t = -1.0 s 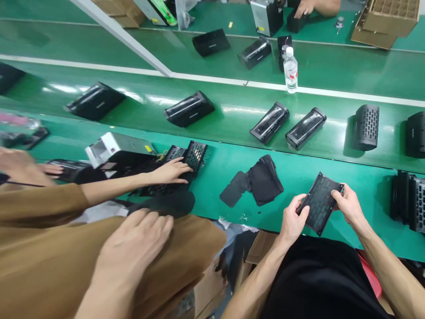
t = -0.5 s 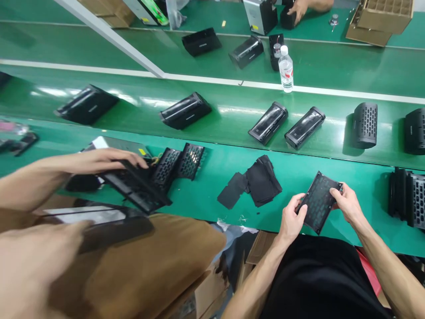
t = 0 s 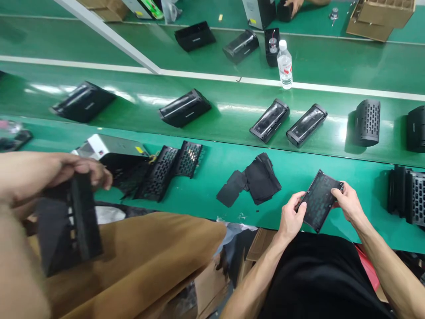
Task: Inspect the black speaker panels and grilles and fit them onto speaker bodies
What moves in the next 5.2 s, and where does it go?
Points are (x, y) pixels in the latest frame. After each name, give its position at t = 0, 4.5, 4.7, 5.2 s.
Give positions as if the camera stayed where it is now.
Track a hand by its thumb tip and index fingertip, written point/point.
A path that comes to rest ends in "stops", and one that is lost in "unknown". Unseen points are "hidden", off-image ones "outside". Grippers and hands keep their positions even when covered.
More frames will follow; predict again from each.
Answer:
left hand: (305, 202)/(306, 194) (258, 202)/(265, 193) (295, 196)/(292, 190) (300, 197)/(299, 189)
right hand: (331, 191)/(332, 188) (328, 188)/(333, 188) (332, 186)/(338, 188) (336, 189)/(341, 189)

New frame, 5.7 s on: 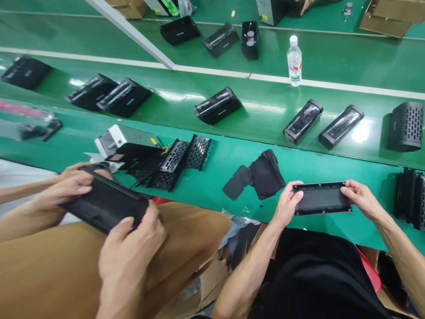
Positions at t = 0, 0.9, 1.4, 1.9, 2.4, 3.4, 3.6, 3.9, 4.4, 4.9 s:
black perforated grille panel: (322, 198) (319, 197) (319, 197) (319, 195) (319, 196) (298, 187) (300, 180) (315, 178) (320, 181) (322, 186)
black speaker body: (341, 126) (341, 126) (341, 126) (341, 126) (341, 126) (355, 127) (400, 121) (397, 163) (343, 185) (344, 187)
right hand: (341, 187)/(347, 191) (336, 187)/(344, 192) (337, 187)/(344, 192) (339, 188)/(340, 189) (341, 184)/(339, 189) (356, 122)/(357, 128) (415, 130)/(399, 126) (424, 166)/(381, 147) (341, 188)/(366, 139) (343, 187)/(364, 141)

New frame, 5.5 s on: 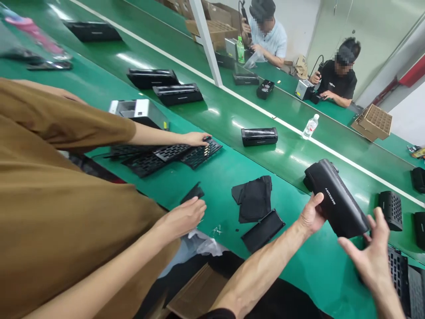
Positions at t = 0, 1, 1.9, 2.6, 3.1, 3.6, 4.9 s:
black perforated grille panel: hidden hidden hidden (332, 197) (338, 216) (349, 210) (324, 243)
black speaker body: (337, 199) (366, 213) (378, 218) (334, 199) (348, 230) (361, 221) (338, 232)
left hand: (324, 196)/(330, 191) (327, 202)/(343, 158) (339, 208)/(352, 162) (317, 193)/(327, 193) (302, 196)/(319, 211) (314, 226)/(312, 192) (311, 218)/(305, 210)
right hand: (340, 225)/(373, 203) (361, 242)/(397, 217) (370, 247)/(411, 222) (338, 250)/(352, 223) (354, 253)/(356, 213) (354, 254)/(359, 224) (337, 259)/(332, 254)

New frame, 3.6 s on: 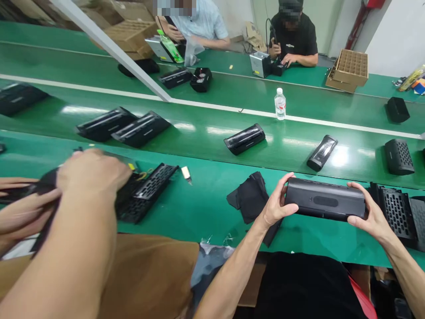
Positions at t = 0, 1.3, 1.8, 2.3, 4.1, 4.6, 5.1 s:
black perforated grille panel: (325, 183) (321, 217) (356, 157) (379, 157) stops
black speaker body: (325, 199) (321, 222) (356, 160) (377, 158) stops
black perforated grille panel: (272, 232) (272, 232) (272, 232) (288, 217) (292, 199) (294, 203) (288, 202)
black speaker body: (322, 152) (322, 152) (322, 152) (322, 152) hidden (361, 191) (313, 194)
left hand: (298, 210)/(293, 174) (304, 197)/(301, 190) (256, 221)/(258, 226) (276, 218)/(278, 224) (276, 188)/(303, 191) (277, 189)/(308, 191) (286, 187)/(315, 176)
right hand: (348, 218)/(350, 186) (340, 222)/(337, 218) (360, 161)/(354, 162) (315, 197)/(315, 195) unknown

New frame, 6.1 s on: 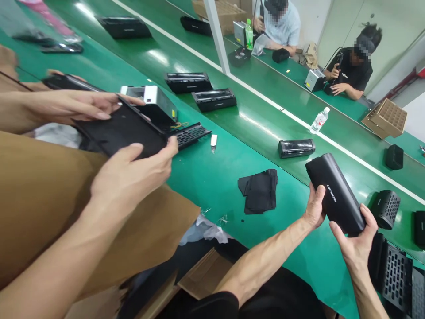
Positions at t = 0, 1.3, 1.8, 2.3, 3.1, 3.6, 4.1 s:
black perforated grille panel: hidden hidden hidden (332, 224) (363, 183) stops
black speaker body: (335, 195) (340, 219) (344, 221) (332, 226) (359, 182) stops
black perforated grille panel: (123, 131) (123, 131) (123, 131) (123, 131) (123, 131) (293, 224) (290, 205)
right hand: (333, 224)/(364, 209) (345, 242)/(349, 209) (350, 240)/(354, 225) (340, 240)/(336, 237) (347, 204)/(347, 207) (310, 208)/(308, 211) (314, 167)/(313, 175)

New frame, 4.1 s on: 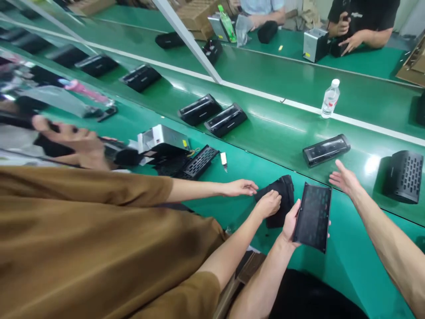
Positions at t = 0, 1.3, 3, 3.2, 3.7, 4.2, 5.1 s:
black perforated grille panel: (312, 217) (330, 229) (279, 228) (278, 227) (296, 263) (308, 263) (304, 241)
black speaker body: (326, 151) (388, 239) (340, 286) stops
left hand: (300, 197)/(328, 210) (311, 208)/(338, 218) unknown
right hand: (335, 161)/(337, 168) (403, 241)/(395, 236) (298, 237)/(293, 235) (295, 243)/(292, 245) (309, 220)/(309, 220) (325, 216)/(327, 209) (323, 223)/(337, 223)

